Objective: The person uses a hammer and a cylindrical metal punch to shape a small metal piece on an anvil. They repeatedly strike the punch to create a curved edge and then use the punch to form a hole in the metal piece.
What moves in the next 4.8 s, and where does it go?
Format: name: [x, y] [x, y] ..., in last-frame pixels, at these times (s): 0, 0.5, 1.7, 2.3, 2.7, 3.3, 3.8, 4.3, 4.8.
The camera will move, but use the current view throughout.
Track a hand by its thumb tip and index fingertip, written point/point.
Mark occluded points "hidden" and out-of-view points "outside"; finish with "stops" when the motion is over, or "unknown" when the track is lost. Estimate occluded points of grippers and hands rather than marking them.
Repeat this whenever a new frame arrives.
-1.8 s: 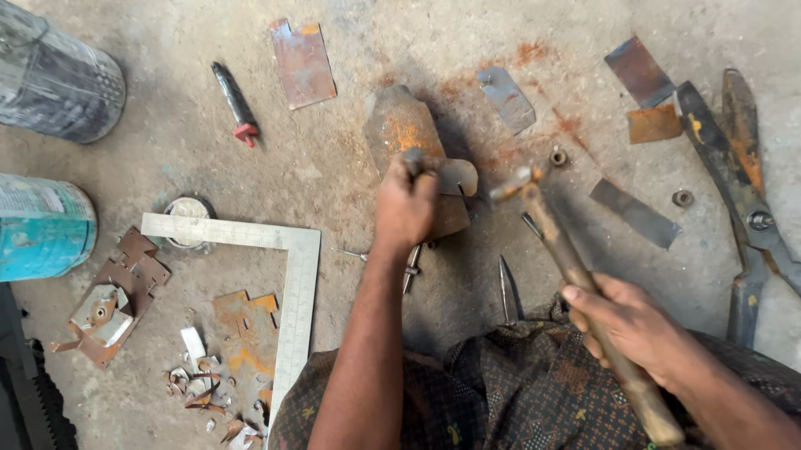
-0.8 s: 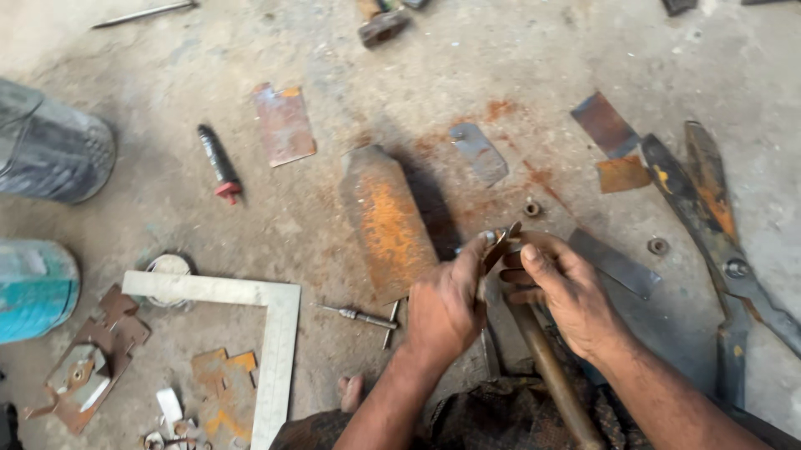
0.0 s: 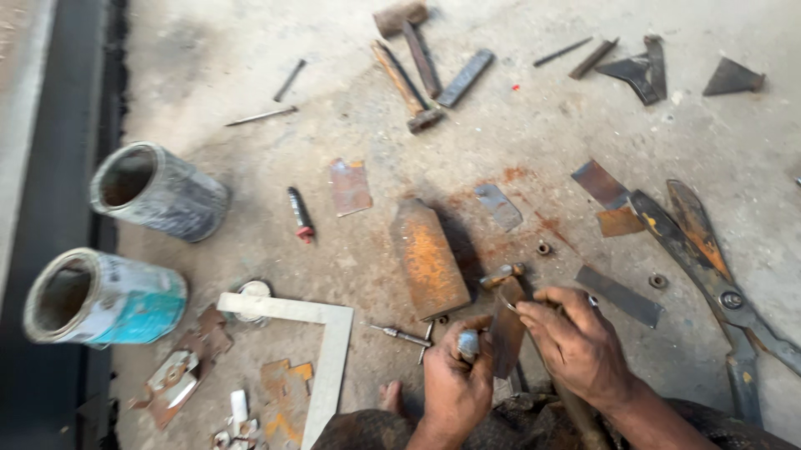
ball-peen hammer with wooden handle: [541, 350] [541, 350] hidden [559, 328] [554, 281] [465, 287] [464, 279] [486, 280] [538, 306]
rusty slotted metal plate with rounded end: [507, 328] [418, 330] hidden [438, 272] [434, 272] [438, 277] [443, 275] [442, 273] [436, 264]
short flat steel chisel: [468, 345] [384, 333] hidden [353, 352] stops
left hand: [491, 339]/[493, 322] [399, 339]/[404, 332] [418, 273]/[418, 276] [430, 280]/[428, 290] [426, 279]/[417, 281] [433, 281]/[430, 291] [435, 277]/[430, 282] [443, 278]/[435, 290] [447, 266]/[421, 267]
right hand: [525, 327]/[527, 309] [494, 340]/[498, 333] [358, 260]/[361, 250] [562, 345]/[574, 349] [572, 337]/[583, 299] [505, 320]/[493, 280] [504, 310]/[493, 267] [515, 308]/[517, 266] [579, 349]/[569, 297]

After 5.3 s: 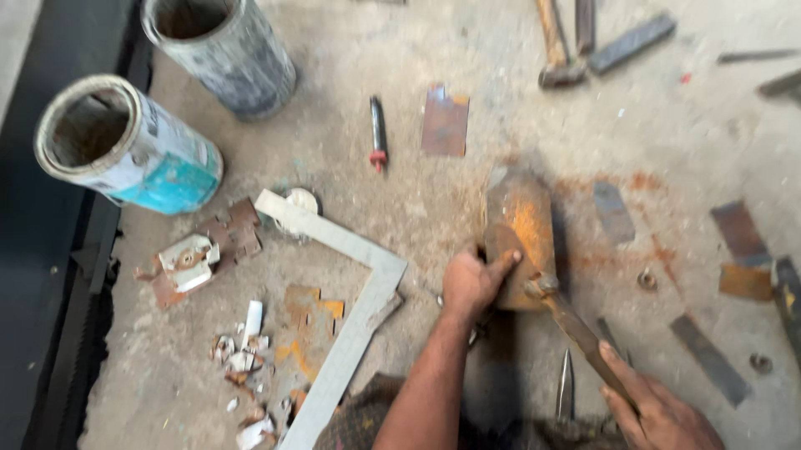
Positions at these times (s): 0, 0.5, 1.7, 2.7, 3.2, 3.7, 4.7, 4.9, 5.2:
ball-peen hammer with wooden handle: [588, 344] [627, 313] [638, 306] [609, 326] [615, 334] [650, 313] [614, 315] [607, 315] [607, 310]
rusty slotted metal plate with rounded end: [503, 250] [504, 241] [515, 265] [521, 278] [529, 277] [528, 274] [545, 269] stops
left hand: [519, 256]/[489, 250] [524, 262]/[482, 235] [516, 251]/[536, 226] [513, 265]/[472, 270] [517, 260]/[473, 250] [524, 281]/[503, 247] [551, 285]/[531, 253] stops
right hand: [608, 396]/[611, 345] [628, 357]/[646, 320] [629, 351]/[651, 315] [616, 373]/[627, 318] [623, 375]/[638, 327] [639, 347]/[664, 312] [614, 364]/[630, 316] [612, 365]/[625, 318] [616, 359]/[631, 313]

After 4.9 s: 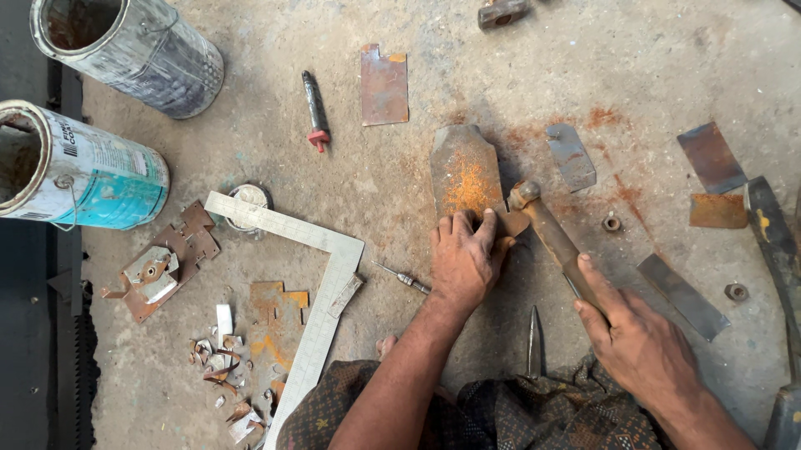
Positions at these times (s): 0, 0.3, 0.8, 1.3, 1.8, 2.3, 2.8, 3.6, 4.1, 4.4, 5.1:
ball-peen hammer with wooden handle: [571, 262] [569, 258] [598, 253] [584, 251] [591, 245] [589, 247] [588, 250] [601, 271] [584, 244] [580, 251] [566, 254]
rusty slotted metal plate with rounded end: [507, 225] [507, 224] [500, 219] [451, 217] [472, 232] [474, 222] [497, 227] [504, 227] [466, 210] [453, 189] [465, 201]
left hand: [510, 241]/[490, 209] [509, 240]/[490, 209] [510, 240]/[478, 220] [467, 209]/[446, 209] [441, 212]/[426, 214] [491, 245]/[444, 224] [486, 202]/[474, 162] [497, 194]/[477, 151] [482, 221]/[445, 199] [481, 198]/[430, 201] [460, 200]/[439, 185]
right hand: [579, 312]/[590, 262] [581, 306]/[594, 257] [593, 298]/[613, 256] [582, 297]/[603, 252] [588, 297]/[611, 256] [587, 296]/[611, 254] [585, 296]/[611, 255] [602, 319]/[623, 271] [582, 287]/[602, 243] [577, 290]/[601, 245] [567, 297]/[578, 245]

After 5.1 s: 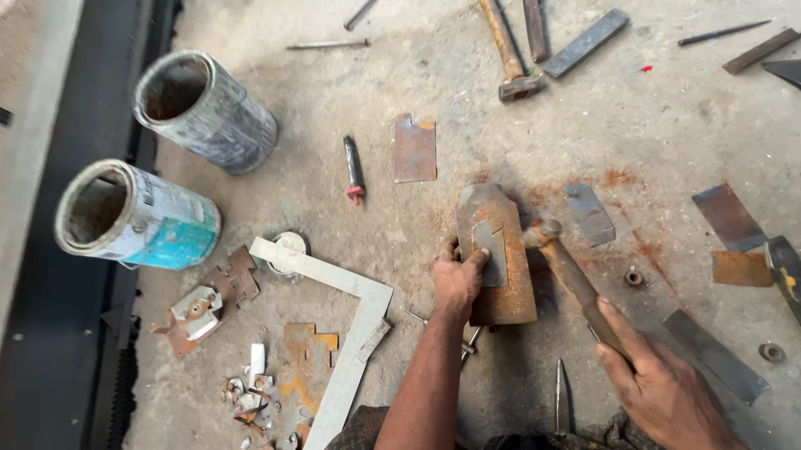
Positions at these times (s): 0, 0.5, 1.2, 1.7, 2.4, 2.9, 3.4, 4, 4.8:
ball-peen hammer with wooden handle: [591, 306] [559, 277] [585, 297] [585, 343] [757, 397] [760, 410] [766, 411] outside outside
rusty slotted metal plate with rounded end: [489, 252] [499, 253] [501, 251] [501, 247] [496, 250] [499, 261] [514, 298] [514, 298] [527, 292]
pointed cylindrical steel punch: [563, 395] [563, 395] [563, 395] [563, 395] [563, 395] [563, 395] [563, 395] [524, 340] [477, 275]
left hand: [485, 251]/[464, 237] [495, 253]/[469, 239] [499, 250]/[478, 238] [498, 252]/[481, 239] [490, 251]/[450, 237] [509, 279]/[478, 257] [485, 352]/[476, 340] [585, 419]/[580, 412] [499, 292]/[495, 277]
right hand: [595, 350]/[603, 298] [565, 311]/[569, 259] [600, 345]/[608, 294] [607, 397]/[596, 342] [754, 439]/[784, 409] outside/[770, 419] outside/[781, 433] outside outside

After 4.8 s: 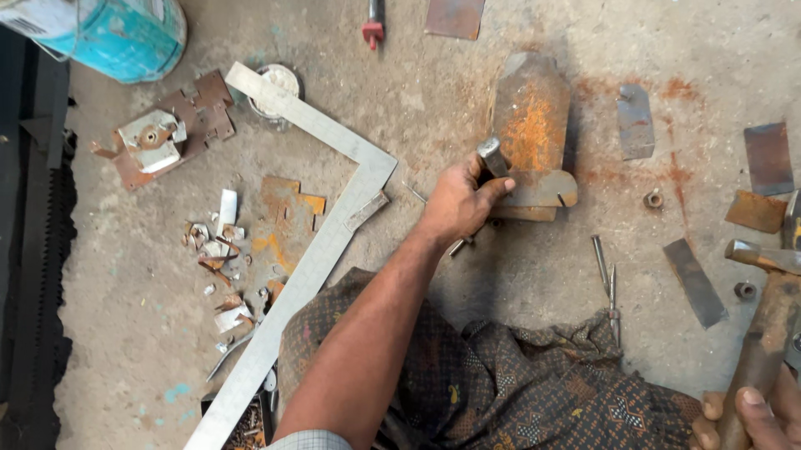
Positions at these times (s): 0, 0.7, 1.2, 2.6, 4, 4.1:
ball-peen hammer with wooden handle: [761, 350] [758, 351] [757, 351] [622, 183] [736, 367] [742, 369]
rusty slotted metal plate with rounded end: [538, 189] [541, 190] [540, 188] [546, 210] [564, 214] [564, 214]
pointed cylindrical steel punch: [493, 159] [500, 166] [501, 168] [488, 136] [546, 181] [552, 188]
left hand: [511, 182]/[509, 167] [514, 193]/[510, 174] [514, 192]/[509, 173] [508, 160]/[502, 150] [543, 202]/[538, 186] [535, 207]/[540, 188]
right hand: [745, 389]/[748, 357] [738, 393]/[753, 357] [735, 393]/[758, 359] [589, 209]/[607, 201] [694, 319]/[712, 318] [680, 333]/[709, 331]

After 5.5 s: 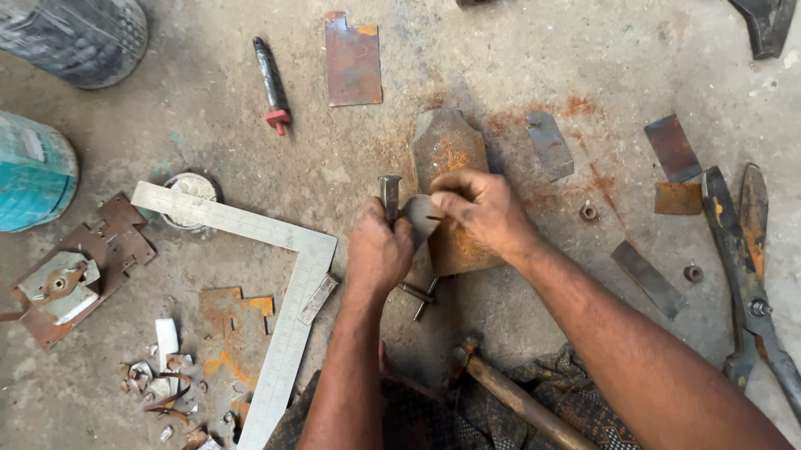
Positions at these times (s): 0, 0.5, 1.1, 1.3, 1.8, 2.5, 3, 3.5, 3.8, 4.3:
ball-peen hammer with wooden handle: [526, 406] [526, 406] [526, 406] [526, 406] [578, 365] [555, 261] [526, 251] [514, 262] [507, 259] [518, 276]
rusty slotted metal plate with rounded end: [419, 222] [397, 223] [365, 225] stops
pointed cylindrical steel punch: [390, 202] [367, 197] [393, 241] [401, 255] [422, 291] stops
blue-grey metal plate with rounded end: [549, 145] [547, 140] [517, 221] [474, 213] [446, 233] [448, 231] [448, 232] [442, 236] [430, 235] [430, 236]
left hand: [396, 218]/[391, 217] [376, 213]/[366, 213] [480, 242]/[459, 245] [476, 234]/[476, 219] [440, 226]/[425, 236] [443, 227]/[423, 234] [438, 226]/[425, 232] [433, 229]/[429, 220] [422, 229]/[419, 222] [425, 231]/[418, 225]
right hand: [449, 192]/[447, 181] [542, 177]/[573, 136] [511, 267]/[545, 218] [516, 313]/[547, 263] [619, 387]/[619, 362] [559, 279]/[574, 243] [549, 285]/[563, 251] [540, 297]/[553, 263] [534, 286]/[549, 254] [548, 304]/[557, 272]

